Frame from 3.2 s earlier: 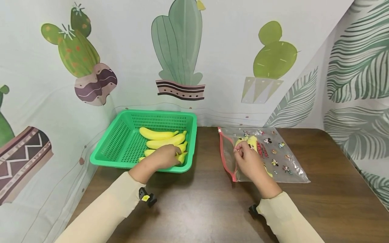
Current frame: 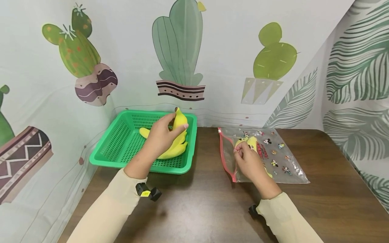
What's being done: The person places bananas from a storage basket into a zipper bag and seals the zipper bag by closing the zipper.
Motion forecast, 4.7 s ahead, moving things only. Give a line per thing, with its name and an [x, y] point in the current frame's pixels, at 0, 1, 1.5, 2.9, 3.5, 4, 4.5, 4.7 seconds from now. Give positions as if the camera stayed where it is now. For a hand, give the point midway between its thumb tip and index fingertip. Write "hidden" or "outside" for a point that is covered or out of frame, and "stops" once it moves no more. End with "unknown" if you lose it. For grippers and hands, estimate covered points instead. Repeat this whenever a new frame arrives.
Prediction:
yellow banana: [179, 128] [197, 138] [209, 141] [227, 149] [230, 151] [233, 151] [234, 148] [234, 147]
left hand: [185, 121] [202, 124] [210, 127] [219, 134] [220, 139] [229, 145] [233, 148] [234, 149]

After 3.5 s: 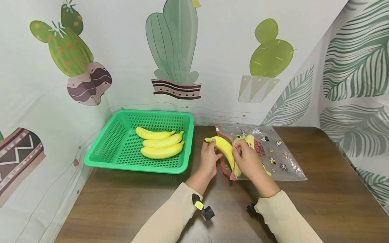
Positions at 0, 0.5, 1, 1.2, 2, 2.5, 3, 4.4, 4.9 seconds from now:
yellow banana: [227, 150] [230, 150] [231, 147] [231, 146] [235, 141] [238, 139] [238, 140] [230, 145] [230, 145]
left hand: [217, 138] [226, 144] [230, 147] [231, 148] [236, 149] [239, 153] [236, 150] [228, 144] [224, 139]

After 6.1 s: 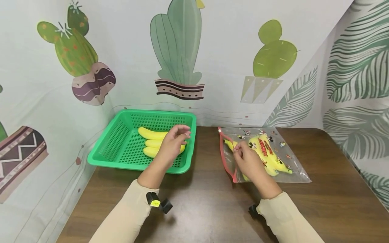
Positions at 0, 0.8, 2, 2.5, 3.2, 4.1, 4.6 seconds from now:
yellow banana: [158, 153] [158, 153] [171, 151] [172, 153] [171, 153] [169, 139] [168, 131]
left hand: [190, 131] [182, 136] [173, 150] [171, 156] [171, 156] [171, 142] [171, 130]

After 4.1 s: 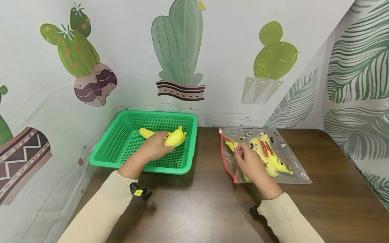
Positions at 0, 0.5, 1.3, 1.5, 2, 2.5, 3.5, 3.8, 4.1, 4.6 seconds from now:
yellow banana: [170, 140] [170, 132] [171, 136] [177, 141] [187, 148] [200, 160] [219, 163] [222, 162] [225, 160] [228, 158]
left hand: [172, 143] [172, 131] [175, 126] [181, 129] [191, 137] [206, 147] [223, 154] [226, 155] [229, 156] [231, 155]

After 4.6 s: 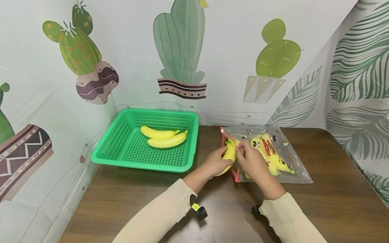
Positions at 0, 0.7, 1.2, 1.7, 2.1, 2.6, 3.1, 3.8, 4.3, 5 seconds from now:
yellow banana: [229, 157] [232, 155] [234, 160] [235, 164] [238, 166] [243, 168] [245, 169] hidden hidden hidden
left hand: [232, 154] [237, 152] [239, 150] [240, 148] [242, 155] [245, 157] [244, 157] [242, 154] [238, 153] [231, 153]

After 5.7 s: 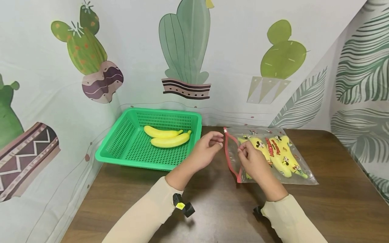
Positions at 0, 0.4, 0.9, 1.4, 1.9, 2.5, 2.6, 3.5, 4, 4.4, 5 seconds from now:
left hand: [225, 140] [217, 135] [205, 133] [195, 133] [188, 135] [181, 139] [181, 139] [175, 150] [175, 151] [177, 146] [179, 141]

